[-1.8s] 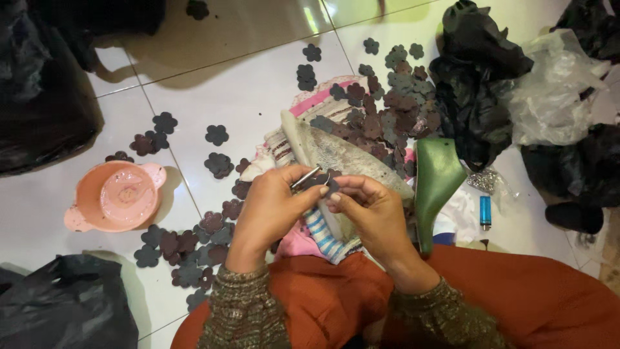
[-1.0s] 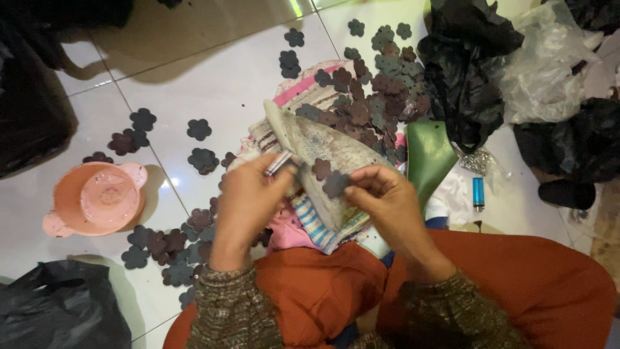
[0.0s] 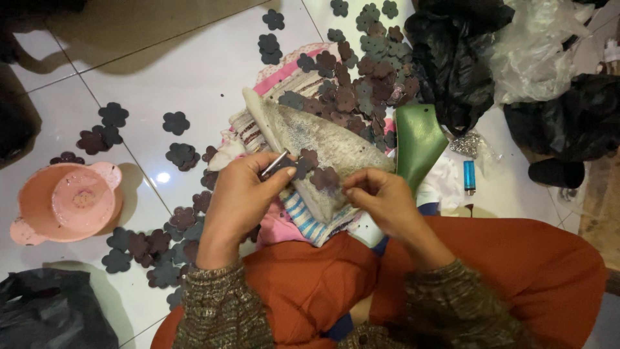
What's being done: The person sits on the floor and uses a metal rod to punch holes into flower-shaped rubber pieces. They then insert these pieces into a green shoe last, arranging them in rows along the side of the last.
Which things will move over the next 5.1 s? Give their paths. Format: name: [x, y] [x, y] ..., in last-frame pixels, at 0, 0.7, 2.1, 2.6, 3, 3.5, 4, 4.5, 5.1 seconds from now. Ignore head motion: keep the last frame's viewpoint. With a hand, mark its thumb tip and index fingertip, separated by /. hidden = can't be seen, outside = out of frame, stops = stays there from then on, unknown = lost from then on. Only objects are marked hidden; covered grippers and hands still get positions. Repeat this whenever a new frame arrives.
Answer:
metal punch rod: [274, 164] [259, 160] [260, 161] [272, 165] [277, 165] [246, 134] [244, 120] [261, 131] [274, 124]
green shoe last: [418, 146] [418, 146] [418, 146] [418, 146] [418, 146] [418, 146] [418, 146] [427, 151] [465, 134]
dark flower-shaped rubber piece: [329, 178] [339, 177] [346, 183] stops
dark flower-shaped rubber piece: [288, 166] [283, 162] [269, 159] [284, 170] [298, 174] [309, 128] [294, 137] stops
left hand: [291, 171]/[291, 160] [275, 167]/[274, 156] [278, 163]/[277, 150] [291, 175]/[293, 159] [295, 175]/[295, 162] [254, 136]/[261, 136] [250, 128]/[254, 115] [259, 130]/[256, 115] [292, 129]/[278, 116]
right hand: [352, 186]/[348, 181] [350, 183]/[347, 176] [355, 197]/[355, 194] [369, 175]/[366, 170] [317, 181]/[311, 175] [314, 135]/[314, 126] [385, 146]/[413, 119] [397, 180]/[437, 165] [482, 155]/[434, 131]

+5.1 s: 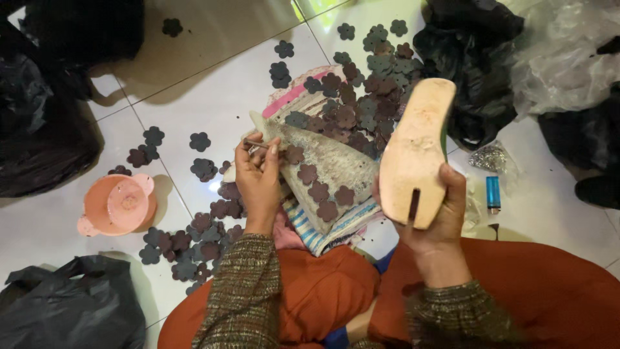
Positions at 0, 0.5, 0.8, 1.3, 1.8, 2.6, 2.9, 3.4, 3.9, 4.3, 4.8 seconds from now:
metal punch rod: [258, 144] [271, 146] [276, 145] [293, 148] [290, 144] [286, 144] [284, 145] [278, 144] [252, 148] [281, 164] [301, 166]
green shoe last: [417, 153] [402, 153] [396, 153] [357, 138] [343, 149] [293, 165] [364, 123] [324, 149] [319, 183] [349, 167] [355, 162]
left hand: [273, 149]/[262, 137] [283, 149]/[275, 141] [290, 147]/[285, 142] [297, 150]/[296, 141] [290, 153]/[286, 145] [284, 149]/[283, 137] [286, 151]/[283, 138] [283, 147]/[282, 137] [256, 142]/[256, 135] [292, 163]/[293, 153] [307, 169]/[309, 161]
right hand: [441, 173]/[406, 149] [412, 171]/[381, 149] [405, 170]/[372, 153] [344, 212]/[375, 149] [332, 230]/[373, 156] [321, 227]/[341, 168] [340, 229]/[384, 154] [346, 225]/[376, 141] [343, 239]/[345, 172] [353, 227]/[380, 157] [351, 220]/[387, 155]

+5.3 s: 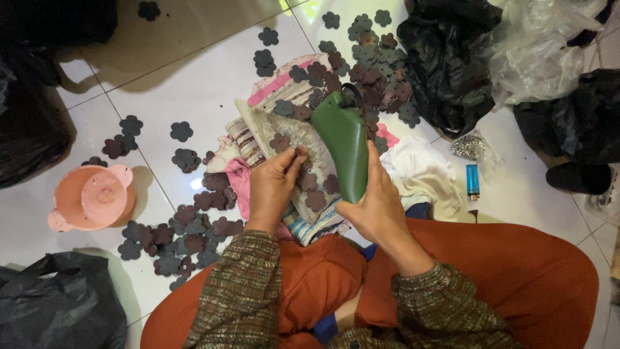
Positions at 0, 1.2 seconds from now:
green shoe last: [344, 143] [332, 174]
right hand: [339, 206]/[375, 142] [350, 242]/[371, 161]

